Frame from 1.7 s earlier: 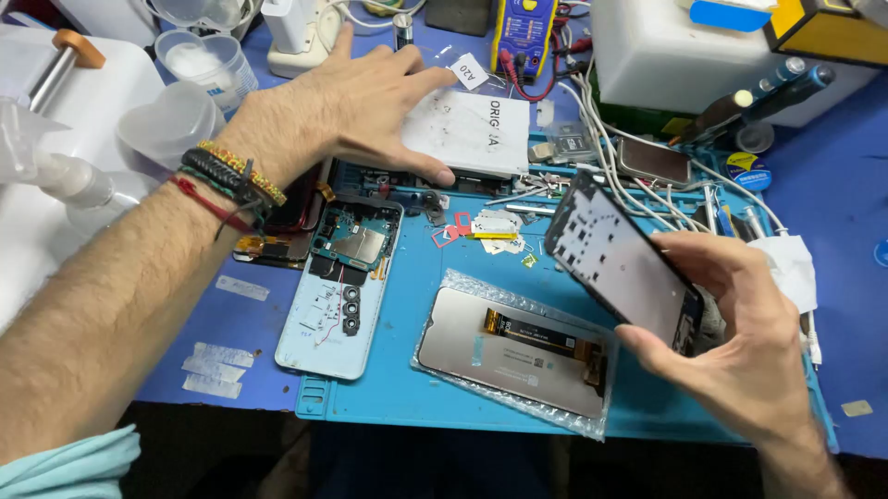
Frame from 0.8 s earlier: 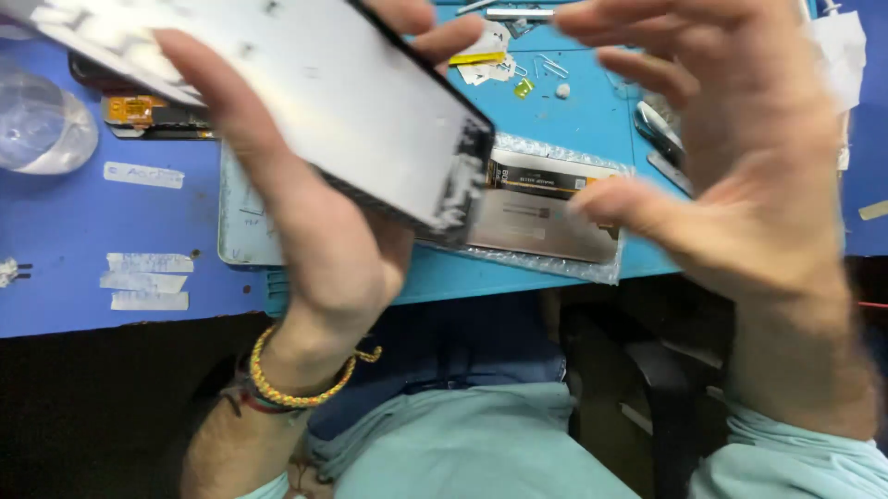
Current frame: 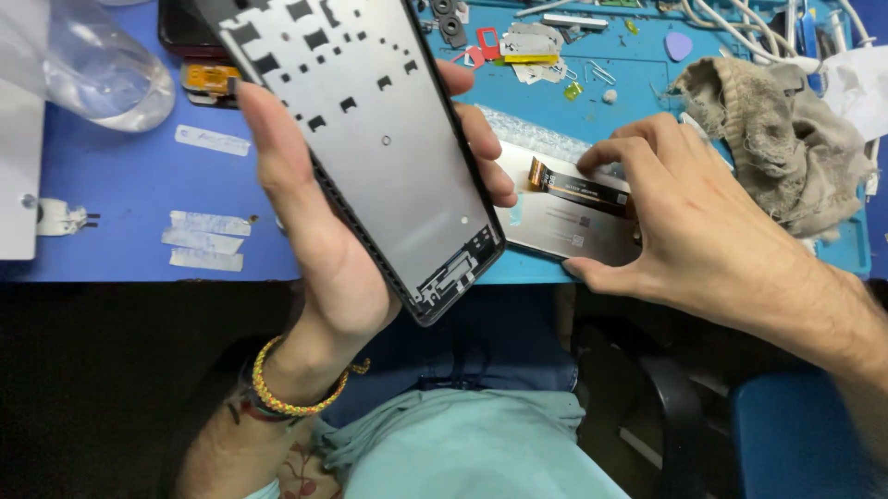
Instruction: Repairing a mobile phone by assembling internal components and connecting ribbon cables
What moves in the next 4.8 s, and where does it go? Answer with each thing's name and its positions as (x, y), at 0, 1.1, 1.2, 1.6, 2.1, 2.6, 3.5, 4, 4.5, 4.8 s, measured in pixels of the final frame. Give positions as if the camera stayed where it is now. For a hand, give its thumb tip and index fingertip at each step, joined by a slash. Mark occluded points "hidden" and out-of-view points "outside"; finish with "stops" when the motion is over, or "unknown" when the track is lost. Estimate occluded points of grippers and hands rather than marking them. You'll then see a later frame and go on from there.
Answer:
black phone mid-frame: (372, 139) (417, 141) (424, 144) (442, 146) (440, 145) (453, 146) (477, 105) (475, 113) (484, 111) (514, 106)
replacement screen with orange ribbon cable: (569, 208) (608, 174) (609, 171) (626, 182) (733, 120) (741, 160) (797, 124) (798, 145) (777, 145) (763, 131)
left hand: (239, 103)/(464, 89) (310, 86)/(501, 98) (321, 86)/(509, 104) (348, 89)/(530, 106) (352, 84)/(519, 106) (362, 85)/(535, 106) (377, 94)/(518, 19) (366, 106)/(517, 31) (397, 129)/(542, 58) (453, 138)/(582, 62)
right hand: (577, 271)/(591, 166) (606, 240)/(626, 123) (612, 228)/(631, 118) (638, 195)/(632, 166) (781, 135)/(689, 117) (813, 238)/(701, 127) (759, 247)/(807, 117) (735, 268)/(768, 105) (735, 278)/(790, 109) (734, 266)/(779, 88)

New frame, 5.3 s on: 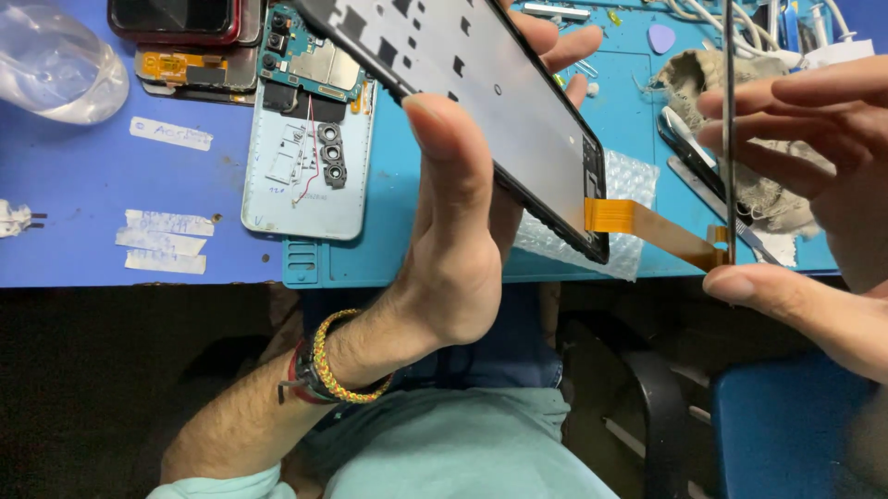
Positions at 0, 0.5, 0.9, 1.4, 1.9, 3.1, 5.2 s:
black phone mid-frame: (483, 97) (559, 91) (549, 85) (539, 83) (550, 93) (598, 81) (535, 188)
replacement screen with orange ribbon cable: (730, 125) (757, 113) (728, 98) (660, 102) (650, 84) hidden hidden
phone motherboard with cameras: (312, 58) (312, 58) (312, 58) (312, 58) (312, 58) (312, 58) (340, 69)
left hand: (418, 126)/(552, 43) (540, 127)/(581, 46) (551, 132)/(583, 45) (540, 128)/(570, 40) (575, 143)/(566, 21) (586, 179)/(482, 95) (287, 29)/(322, 29)
right hand: (718, 273)/(770, 87) (732, 213)/(721, 16) (712, 188)/(670, 21) (652, 177)/(626, 26) (638, 188)/(625, 12) (677, 113)/(675, 63) (660, 129)/(655, 89)

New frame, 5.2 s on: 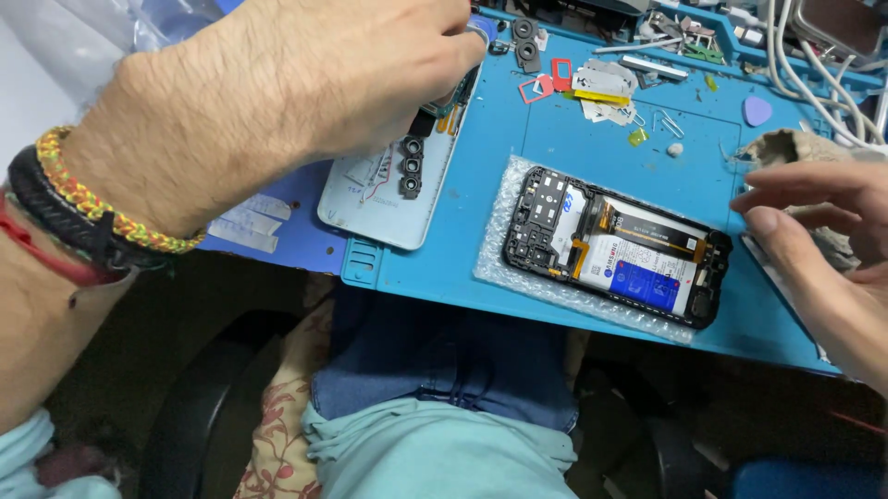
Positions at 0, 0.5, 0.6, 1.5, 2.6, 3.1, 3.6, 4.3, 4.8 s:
black phone mid-frame: (616, 249) (616, 249) (616, 249) (616, 249) (616, 249) (619, 241) (623, 235) (624, 235) (630, 236)
phone motherboard with cameras: (447, 94) (531, 58) (534, 75) (558, 207) (557, 227) (554, 232) (561, 235) (565, 243) (559, 228)
left hand: (408, 51)/(441, 56) (475, 55)/(504, 49) (515, 71)/(547, 63) (529, 262)/(560, 162) (545, 310)/(600, 165) (505, 298)/(590, 165) (509, 290)/(613, 154) (540, 262)/(630, 157) (528, 291)/(567, 133)
right hand: (756, 209)/(757, 168) (697, 188)/(713, 136) (678, 212)/(665, 120) (717, 155)/(664, 147) (730, 238)/(713, 204) (645, 310)/(631, 254) (576, 304)/(562, 236) (579, 311)/(564, 246) (576, 319)/(563, 241)

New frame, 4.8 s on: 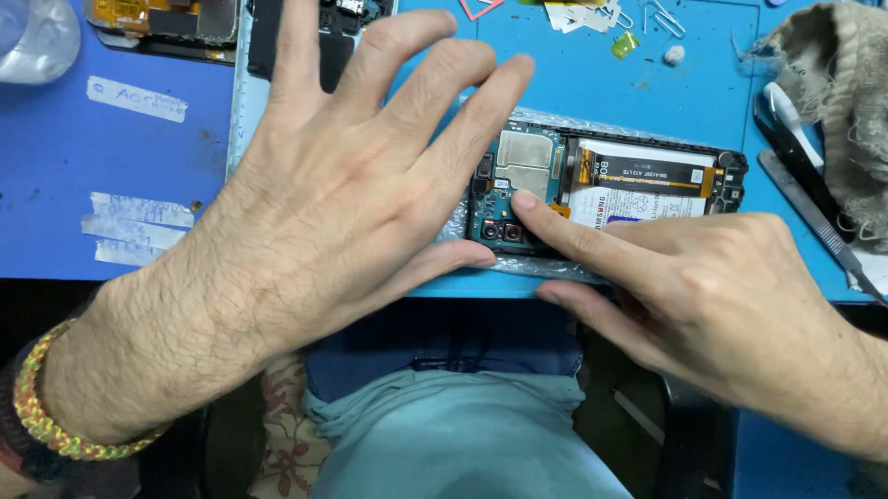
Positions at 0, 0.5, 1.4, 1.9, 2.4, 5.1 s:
black phone mid-frame: (608, 187) (607, 190) (581, 192) (591, 191) stops
left hand: (491, 266)/(505, 52) (493, 261)/(477, 115) (491, 317)/(524, 138) (497, 342)/(553, 156) (498, 309)/(534, 173) (129, 34)/(161, 123)
right hand: (552, 293)/(524, 200) (546, 297)/(524, 209) (833, 176)/(830, 151) outside (884, 115)/outside unknown

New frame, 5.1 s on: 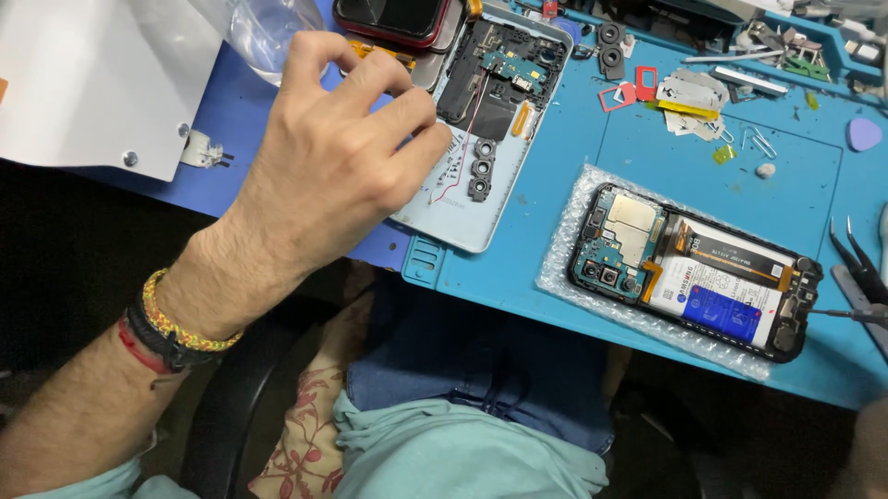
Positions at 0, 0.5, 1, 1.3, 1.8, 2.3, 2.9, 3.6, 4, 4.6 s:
phone motherboard with cameras: (619, 243) (619, 243) (619, 243) (656, 214) (637, 267) (636, 266) (631, 252) (646, 251) (639, 229) (631, 243)
precision screwdriver: hidden hidden (865, 290) (826, 248) (802, 249) (790, 242) (784, 216) (805, 278) (786, 309) (758, 299)
left hand: (419, 88)/(409, 145) (424, 85)/(404, 150) (605, 208)/(610, 223) (677, 209)/(670, 234) (681, 209)/(650, 228) (667, 191)/(637, 223) (625, 165)/(616, 208) (650, 195)/(627, 241) (637, 228)/(623, 266) (630, 259)/(584, 276)

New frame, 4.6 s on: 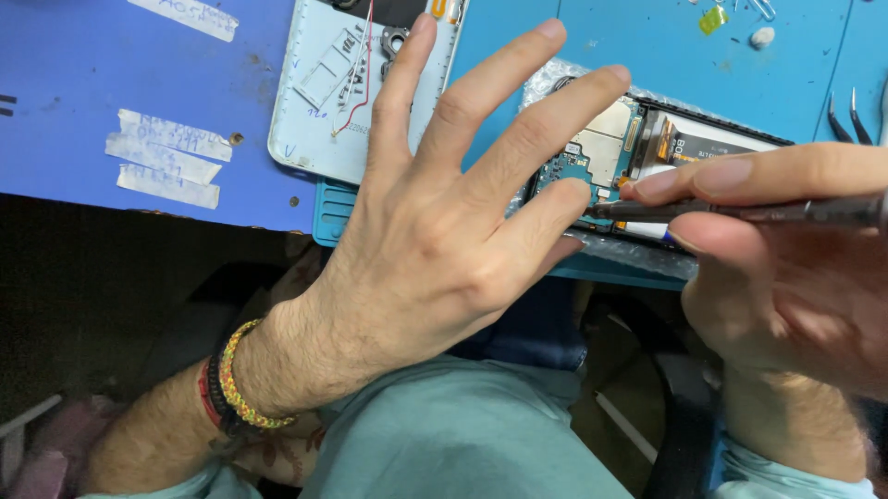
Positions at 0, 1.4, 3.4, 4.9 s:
black phone mid-frame: (663, 169) (668, 155) (637, 184) (576, 182)
phone motherboard with cameras: (594, 155) (594, 145) (599, 138) (599, 138)
precision screwdriver: (756, 212) (731, 209) hidden outside
left hand: (594, 178)/(537, 210) (572, 217)/(599, 109) outside (751, 291)/(869, 130)
right hand: (697, 195)/(691, 185) (724, 193)/(724, 183) outside/(884, 159) (847, 226)/(882, 214)

